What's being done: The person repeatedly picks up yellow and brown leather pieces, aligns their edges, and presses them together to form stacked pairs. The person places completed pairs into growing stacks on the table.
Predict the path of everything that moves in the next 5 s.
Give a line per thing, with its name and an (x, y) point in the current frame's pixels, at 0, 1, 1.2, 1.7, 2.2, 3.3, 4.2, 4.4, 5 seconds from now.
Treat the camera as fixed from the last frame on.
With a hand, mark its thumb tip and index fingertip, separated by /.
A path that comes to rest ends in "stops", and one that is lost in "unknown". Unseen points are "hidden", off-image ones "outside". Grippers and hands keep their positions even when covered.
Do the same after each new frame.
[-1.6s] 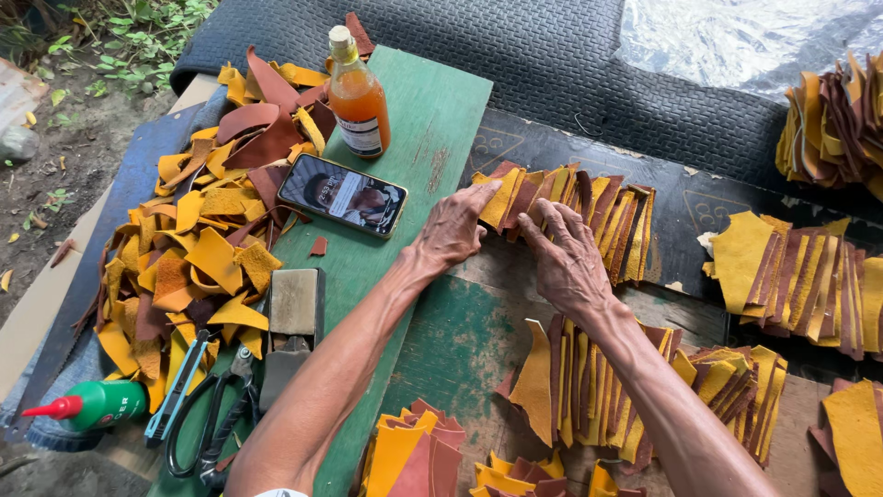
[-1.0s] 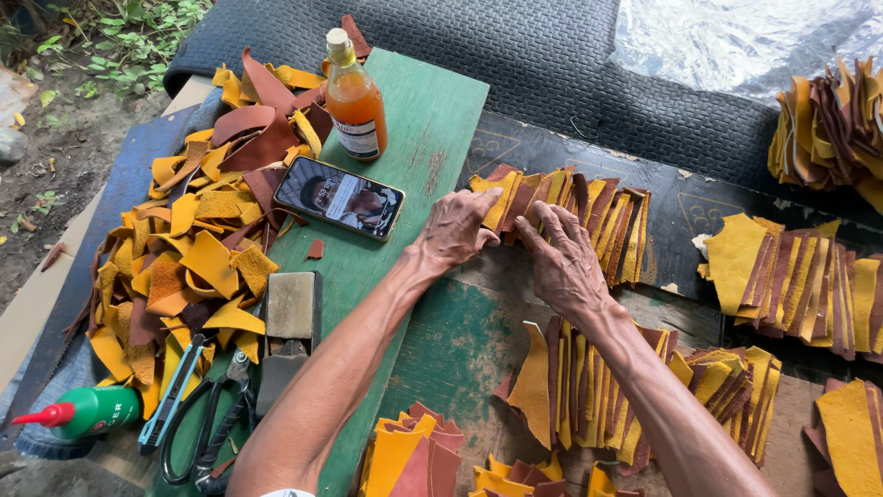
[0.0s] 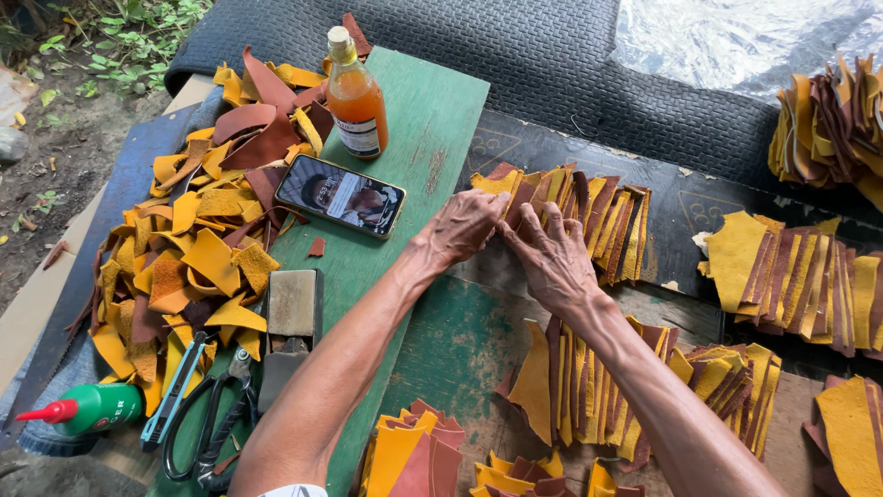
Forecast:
brown leather piece: (517, 202) (502, 168) (500, 171) (498, 164) (538, 436) outside outside outside outside
yellow leather piece: hidden hidden hidden hidden hidden outside outside (536, 494) outside
left hand: (495, 214)/(500, 204) (476, 174)/(474, 159) (471, 177)/(469, 163) (470, 172)/(468, 156) (518, 429)/(526, 391) outside outside outside outside
right hand: (541, 265)/(498, 221) (534, 252)/(501, 208) (540, 260)/(508, 209) (568, 247)/(544, 218) (556, 452)/(560, 405) outside outside outside outside

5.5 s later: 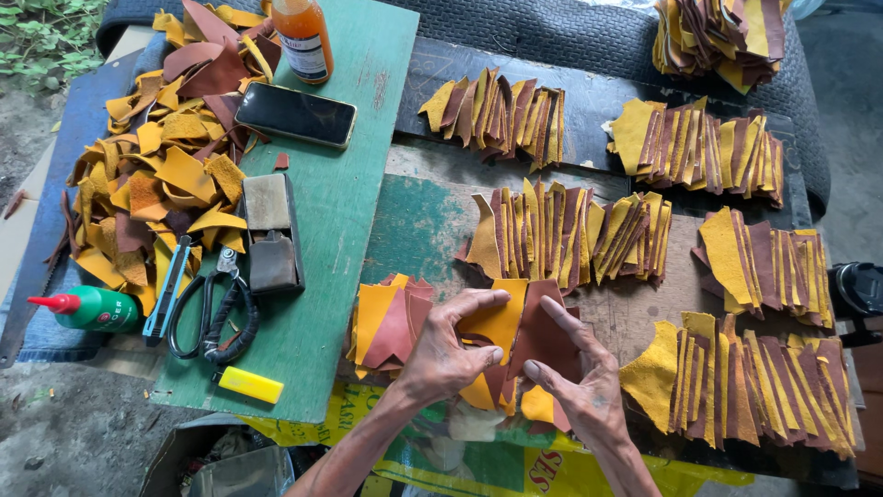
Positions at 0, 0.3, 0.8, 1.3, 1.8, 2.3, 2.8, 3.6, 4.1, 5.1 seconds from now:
brown leather piece: (544, 333) (547, 326) (579, 244) (599, 231) (608, 248) (599, 249) (602, 251) (604, 244) (608, 244) (587, 282)
yellow leather piece: (495, 318) (503, 311) (550, 226) (548, 226) (480, 196) (547, 263) (550, 263) (557, 261) (561, 263) (544, 252)
left hand: (497, 352)/(506, 298) (502, 344)/(516, 291) (541, 220)/(543, 174) (548, 249)/(552, 205) (495, 225)/(495, 186) (557, 288)/(548, 242) (562, 286)/(548, 236) (491, 259)/(540, 243) (499, 261)/(547, 248) (538, 282)/(548, 235)
right hand: (525, 369)/(544, 305) (529, 360)/(551, 298) (553, 280)/(599, 215) (585, 266)/(618, 199) (594, 288)/(601, 233) (595, 288)/(591, 226) (594, 289)/(589, 224) (674, 194)/(610, 180) (667, 192)/(609, 177) (564, 309)/(589, 247)

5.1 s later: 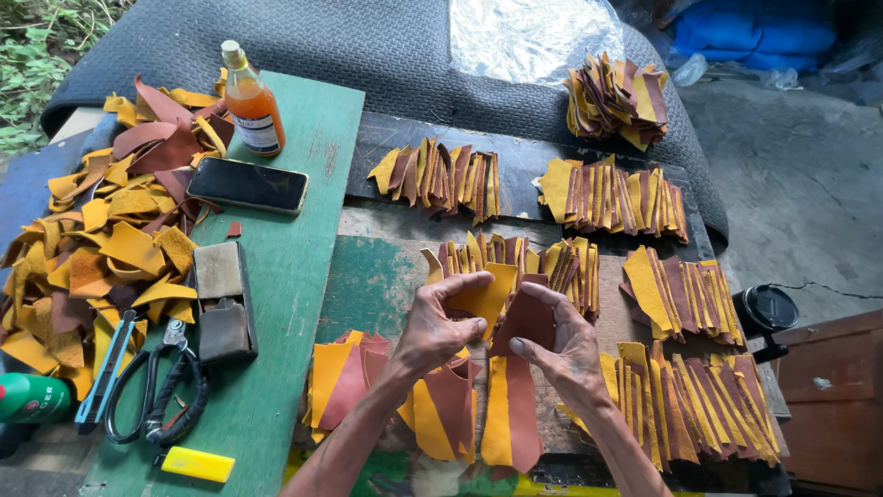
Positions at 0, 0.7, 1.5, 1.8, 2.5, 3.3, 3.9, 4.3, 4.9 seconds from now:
left hand: (482, 324)/(488, 280) (478, 330)/(491, 282) (483, 328)/(493, 281) (482, 328)/(491, 279) (490, 332)/(492, 275) (489, 332)/(490, 286) (491, 337)/(494, 287) (490, 334)/(497, 284) (492, 341)/(497, 289)
right hand: (507, 347)/(525, 287) (501, 351)/(526, 286) (504, 348)/(525, 289) (500, 350)/(514, 299) (509, 343)/(527, 291) (511, 347)/(518, 309) (511, 346)/(516, 301) stops

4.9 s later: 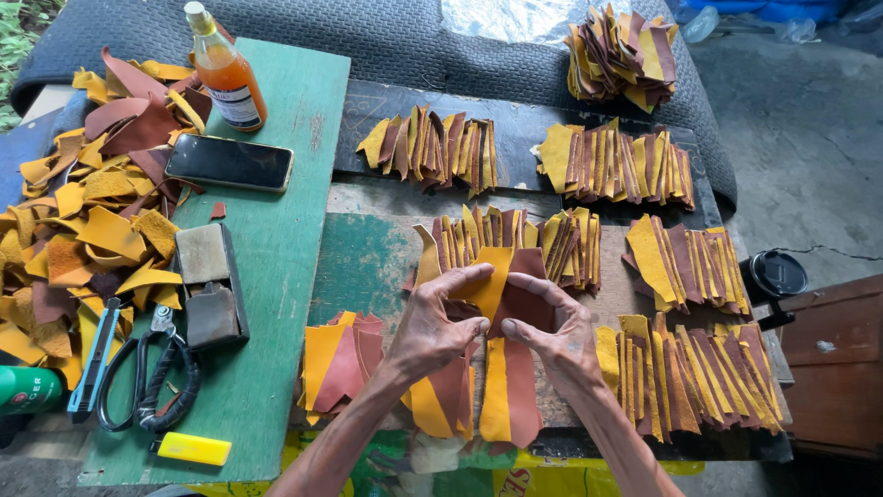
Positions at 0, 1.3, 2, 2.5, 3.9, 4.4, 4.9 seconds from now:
brown leather piece: (526, 290) (521, 303) (514, 316) (508, 338) (506, 364) (504, 371) (501, 380)
yellow leather piece: (484, 282) (476, 293) (470, 313) (470, 335) (470, 353) (468, 356) (467, 364)
left hand: (486, 322)/(491, 268) (484, 317)/(476, 278) (480, 331)/(484, 287) (478, 340)/(482, 307) (477, 354)/(481, 320) (477, 354)/(479, 323) (474, 358)/(478, 333)
right hand: (504, 328)/(512, 280) (500, 328)/(513, 288) (491, 338)/(498, 301) (495, 351)/(503, 314) (492, 366)/(495, 334) stops

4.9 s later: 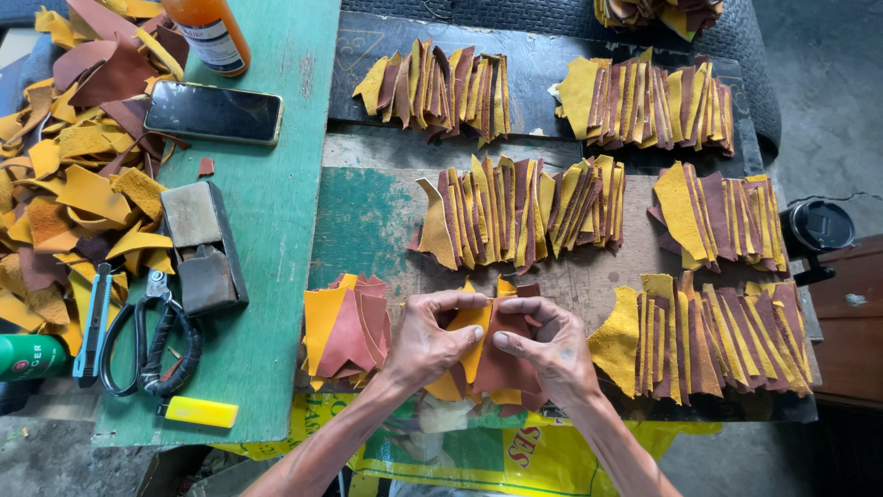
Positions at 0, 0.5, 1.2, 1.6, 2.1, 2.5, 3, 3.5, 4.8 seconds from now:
brown leather piece: (506, 352) (506, 354) (503, 359) (505, 366) (505, 367) (503, 368) (496, 373) (502, 365) (498, 372)
yellow leather piece: (470, 335) (469, 339) (463, 349) (459, 362) (458, 365) (456, 365) (454, 369) (456, 358) (456, 369)
right hand: (497, 339)/(501, 307) (498, 336)/(501, 307) (496, 335)/(506, 304) (501, 327)/(503, 308) (498, 330)/(500, 310) (494, 333)/(501, 301) (489, 332)/(500, 299) (493, 335)/(503, 290) (486, 333)/(502, 283)

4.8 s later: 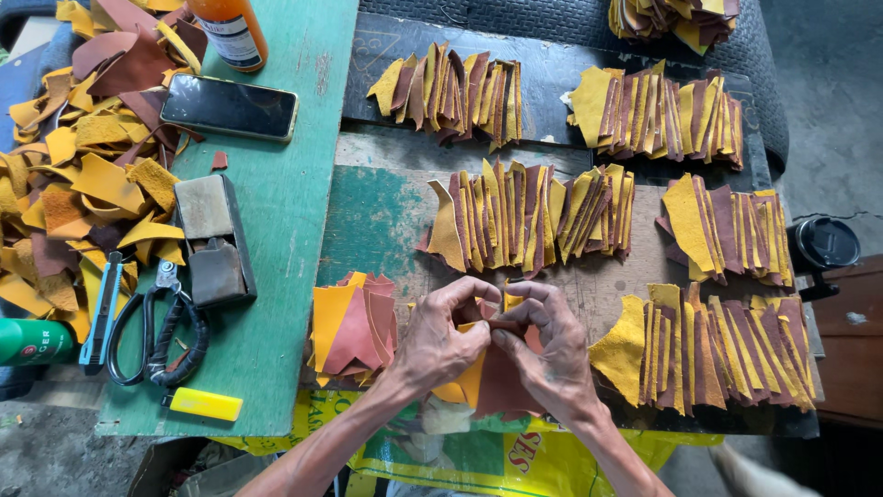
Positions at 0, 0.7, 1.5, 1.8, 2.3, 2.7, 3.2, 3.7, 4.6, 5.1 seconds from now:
brown leather piece: (506, 374) (510, 365) (506, 352) (498, 341) (504, 297) (509, 282) (519, 250) (513, 255) (400, 350) (286, 325)
yellow leather piece: (465, 370) (465, 359) (465, 342) (463, 330) (460, 294) (463, 275) (477, 236) (476, 226) (364, 316) (223, 330)
left hand: (482, 322)/(492, 298) (485, 323)/(489, 296) (482, 330)/(481, 297) (482, 320)/(488, 289) (484, 296)/(476, 256) (480, 294)/(476, 246) (485, 270)/(467, 231) (473, 272)/(468, 220) (358, 348)/(350, 315) (245, 353)/(217, 324)
right hand: (496, 336)/(513, 286) (497, 336)/(514, 291) (504, 327)/(513, 287) (492, 318)/(506, 280) (496, 311)/(507, 268) (492, 298)/(504, 257) (498, 263)/(508, 232) (494, 240)/(490, 230) (396, 296)/(400, 259) (350, 360)/(336, 284)

